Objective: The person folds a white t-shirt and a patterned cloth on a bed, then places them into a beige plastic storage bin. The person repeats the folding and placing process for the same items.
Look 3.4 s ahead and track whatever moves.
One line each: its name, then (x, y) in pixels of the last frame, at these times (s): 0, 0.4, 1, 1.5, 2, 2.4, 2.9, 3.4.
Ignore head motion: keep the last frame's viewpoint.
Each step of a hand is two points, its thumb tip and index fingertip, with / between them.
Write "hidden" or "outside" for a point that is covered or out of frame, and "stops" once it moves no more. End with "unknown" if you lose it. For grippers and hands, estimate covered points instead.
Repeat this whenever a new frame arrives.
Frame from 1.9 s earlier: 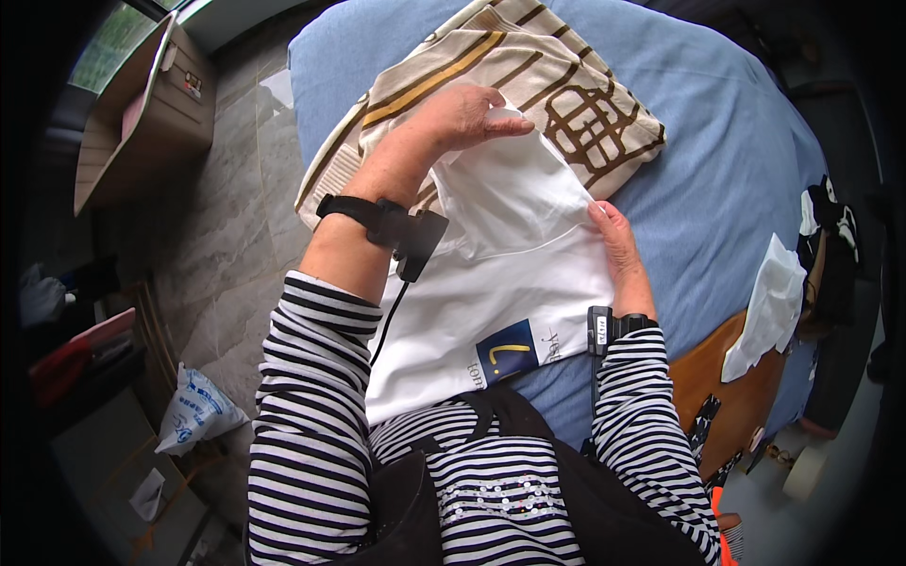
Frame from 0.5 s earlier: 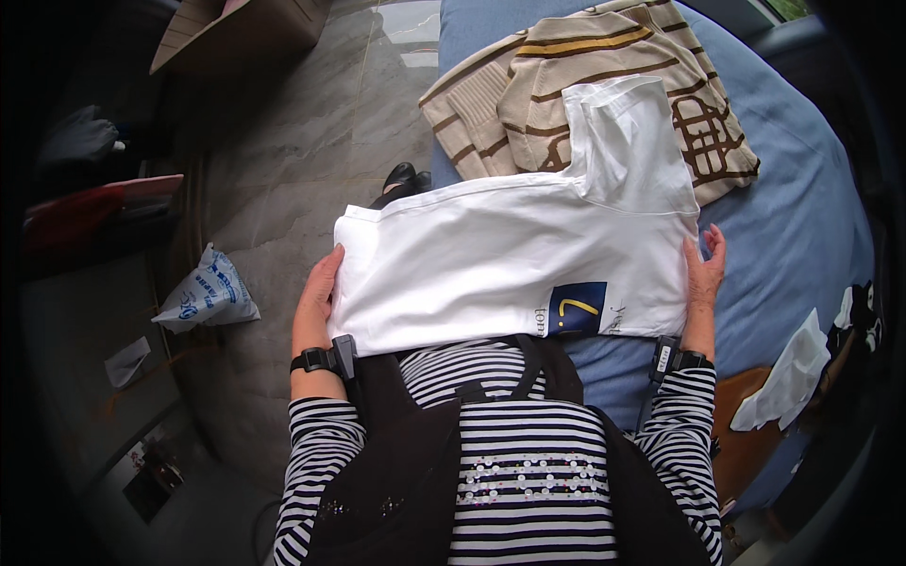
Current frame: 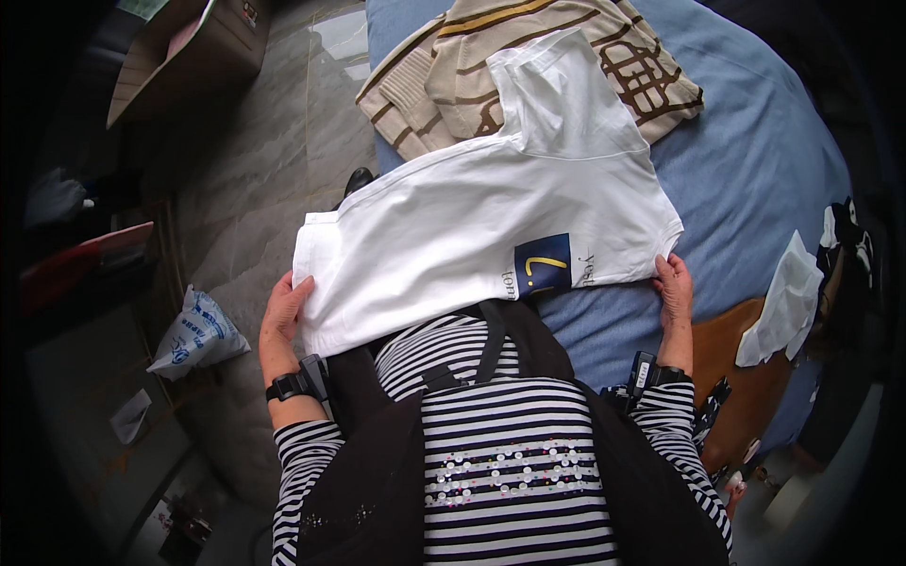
white t-shirt with navy print: (495, 224) (493, 225) (500, 231) outside (485, 132) (474, 144) (474, 147) (482, 153)
left hand: (312, 279)/(313, 270) (314, 302)/(316, 287) (234, 269)/(242, 255) (98, 112)/(114, 90) (246, 216)/(252, 205) (231, 212)/(239, 200) (248, 219)/(256, 210) (284, 218)/(287, 215)
right hand: (657, 256)/(662, 251) (649, 248)/(645, 236) (722, 210)/(711, 188) (819, 45)/(802, 21) (653, 174)/(655, 156) (648, 182)/(646, 163) (650, 192)/(644, 174) (535, 249)/(524, 235)

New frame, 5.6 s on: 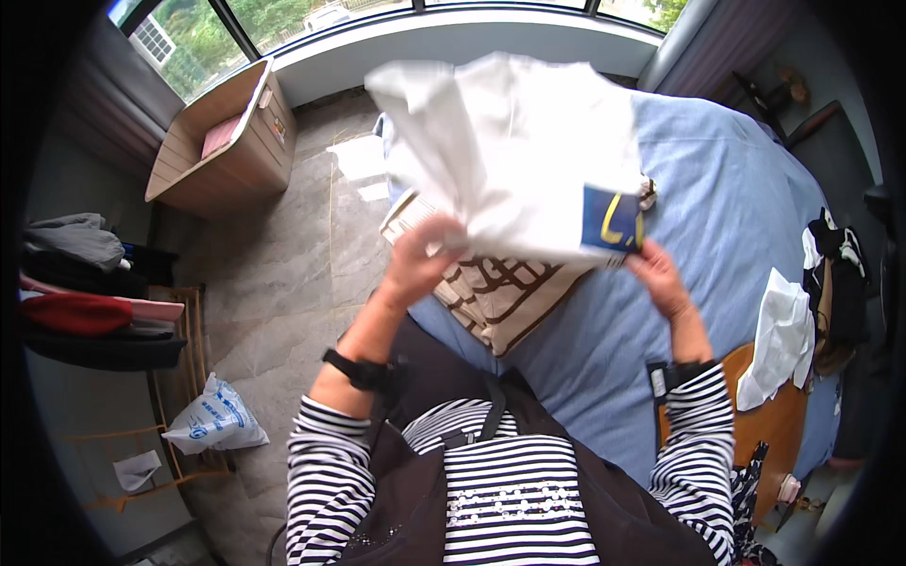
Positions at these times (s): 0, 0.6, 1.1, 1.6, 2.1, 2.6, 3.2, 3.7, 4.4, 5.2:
white t-shirt with navy print: (521, 163) (507, 238) (509, 238) (515, 237) (509, 241) (508, 236) (493, 235) (501, 235) (496, 239) (483, 240)
left hand: (467, 224)/(469, 201) (449, 290)/(446, 290) (451, 292)/(446, 289) (455, 236)/(439, 231) (419, 280)/(421, 274) (415, 243)/(416, 238) (448, 294)/(445, 278) (432, 227)/(428, 221) (442, 199)/(435, 193) (421, 227)/(418, 224)
right hand: (623, 251)/(611, 229) (588, 298)/(582, 296) (581, 273)/(575, 268) (580, 223)/(574, 222) (590, 216)/(590, 207) (594, 225)/(607, 205) (507, 201)/(494, 197) (524, 209)/(516, 208) (499, 199)/(487, 179) (438, 212)/(412, 186)

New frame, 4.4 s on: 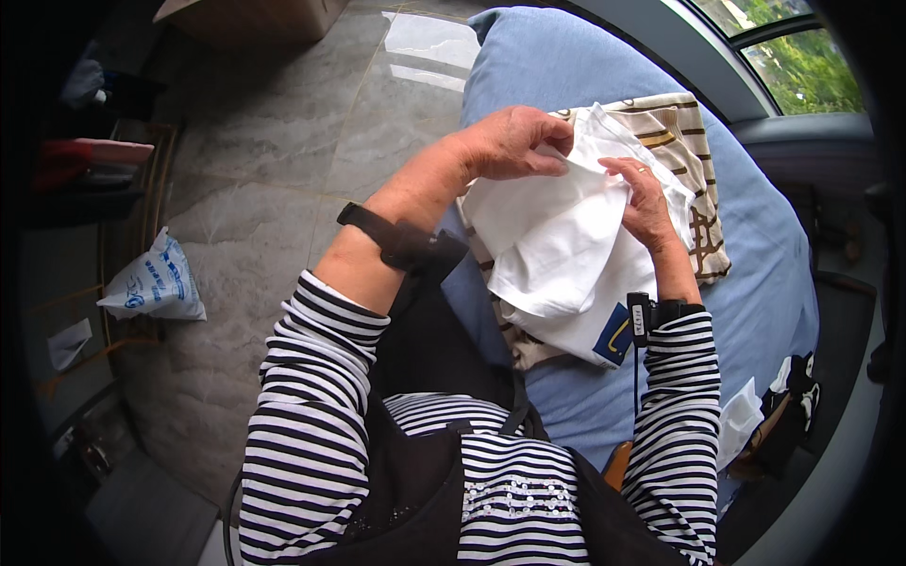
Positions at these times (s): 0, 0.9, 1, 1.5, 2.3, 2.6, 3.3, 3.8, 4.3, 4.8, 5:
white t-shirt with navy print: (578, 241) (572, 244) (573, 244) (581, 259) (540, 240) (569, 244) (572, 236) (573, 244) (577, 231) (596, 239) (585, 233)
left hand: (557, 172)/(551, 157) (509, 190)/(505, 181) (528, 200)/(529, 189) (558, 212)/(558, 194) (441, 227)/(447, 213) (434, 233)/(432, 213) (528, 309)/(531, 276) (463, 200)/(469, 200) (478, 194)/(458, 198) (481, 139)/(491, 150) (479, 132)/(481, 131)
right hand: (603, 196)/(603, 167) (541, 182)/(517, 125) (555, 179)/(503, 131) (586, 164)/(560, 162) (497, 124)/(473, 113) (582, 128)/(560, 102) (582, 202)/(584, 199) (625, 140)/(582, 142) (586, 263)/(579, 242) (518, 305)/(520, 280) (493, 322)/(494, 302)

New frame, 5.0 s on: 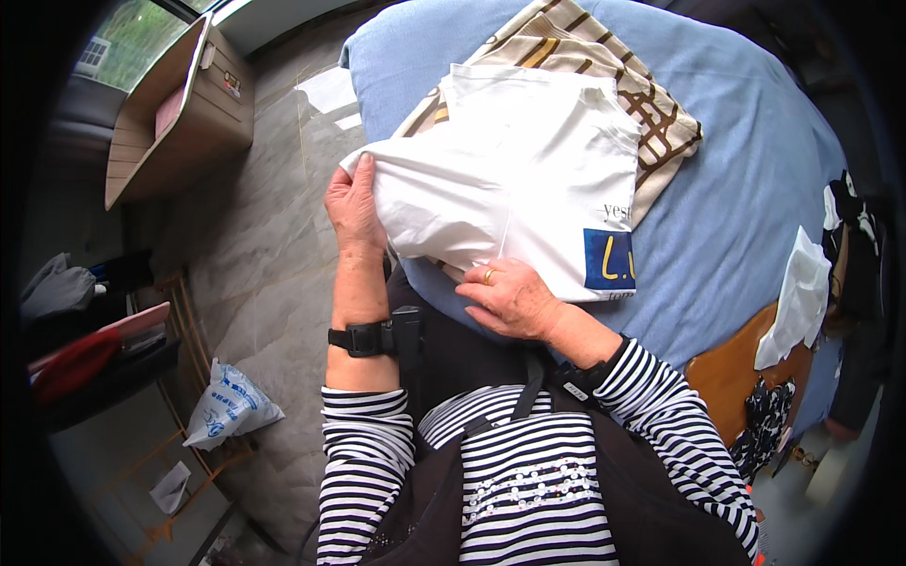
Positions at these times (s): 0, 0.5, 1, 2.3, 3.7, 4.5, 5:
white t-shirt with navy print: (512, 184) (521, 182) (519, 183) (517, 187) (493, 201) (500, 188) (510, 183)
left hand: (371, 158)/(376, 156) (372, 167)/(335, 167) (384, 182)/(366, 184) (382, 158)/(380, 161) (367, 197)/(370, 202) (406, 228)/(390, 195) (400, 234)/(390, 213)
right hand: (475, 309)/(465, 291) (520, 250)/(519, 223) (612, 146)/(636, 141) (588, 114)/(598, 88) (472, 116)/(464, 104) (478, 263)/(469, 246) (477, 275)/(475, 270)

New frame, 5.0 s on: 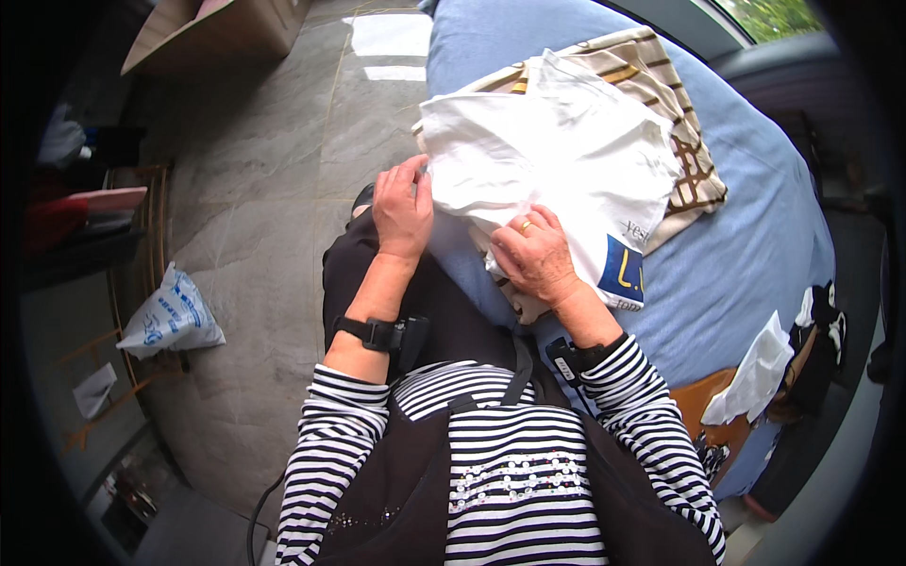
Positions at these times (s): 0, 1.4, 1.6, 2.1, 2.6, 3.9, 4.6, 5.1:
white t-shirt with navy print: (563, 173) (569, 179) (573, 178) (568, 178) (591, 191) (601, 250) (703, 198) (591, 239)
left hand: (437, 182)/(435, 157) (515, 285)/(540, 270) (515, 287)/(539, 271) (513, 297)/(538, 278) (572, 326)/(608, 299) (510, 320)/(553, 302) (573, 197)/(601, 194) (478, 309)/(491, 295)
right hand: (499, 247)/(500, 241) (613, 283)/(609, 271) (618, 288)/(611, 276) (619, 274)/(608, 271) (625, 290)/(618, 264) (646, 224)/(622, 206) (726, 279)/(733, 255) (631, 333)/(616, 333)

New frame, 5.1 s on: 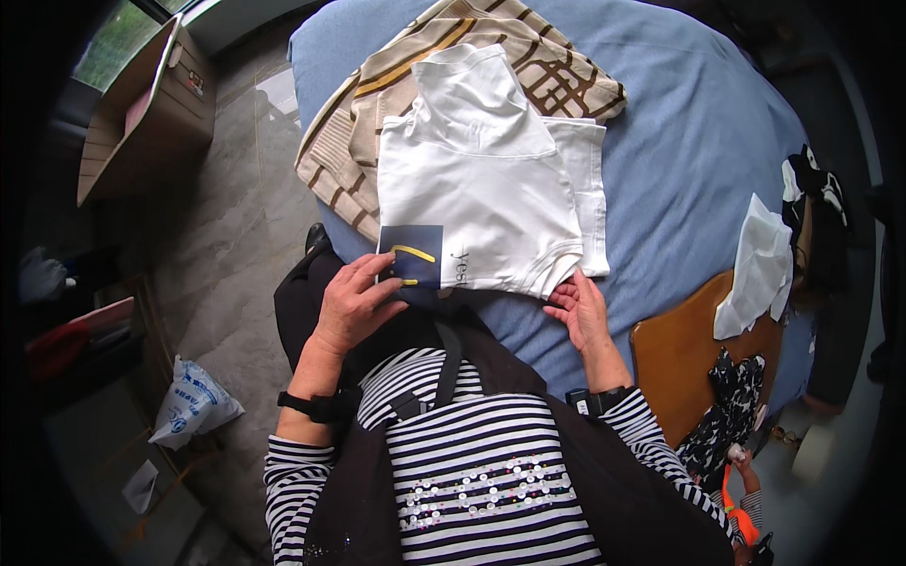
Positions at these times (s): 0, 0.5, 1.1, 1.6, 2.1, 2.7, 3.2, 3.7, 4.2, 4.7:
left hand: (393, 296)/(395, 279) (392, 261)/(398, 266) (387, 258)/(403, 266) (397, 269)/(404, 274) (401, 269)/(405, 272) (409, 276)/(408, 286) (408, 279)/(407, 289) (411, 279)/(407, 290) (411, 279)/(406, 292) (392, 155)/(386, 160)
right hand: (578, 269)/(565, 275) (534, 273)/(562, 267) (547, 262)/(553, 259) (561, 255)/(566, 248) (543, 243)/(554, 237) (574, 244)/(590, 234) (486, 257)/(501, 215) (491, 234)/(504, 192) (499, 186)/(517, 152) (486, 189)/(495, 152)

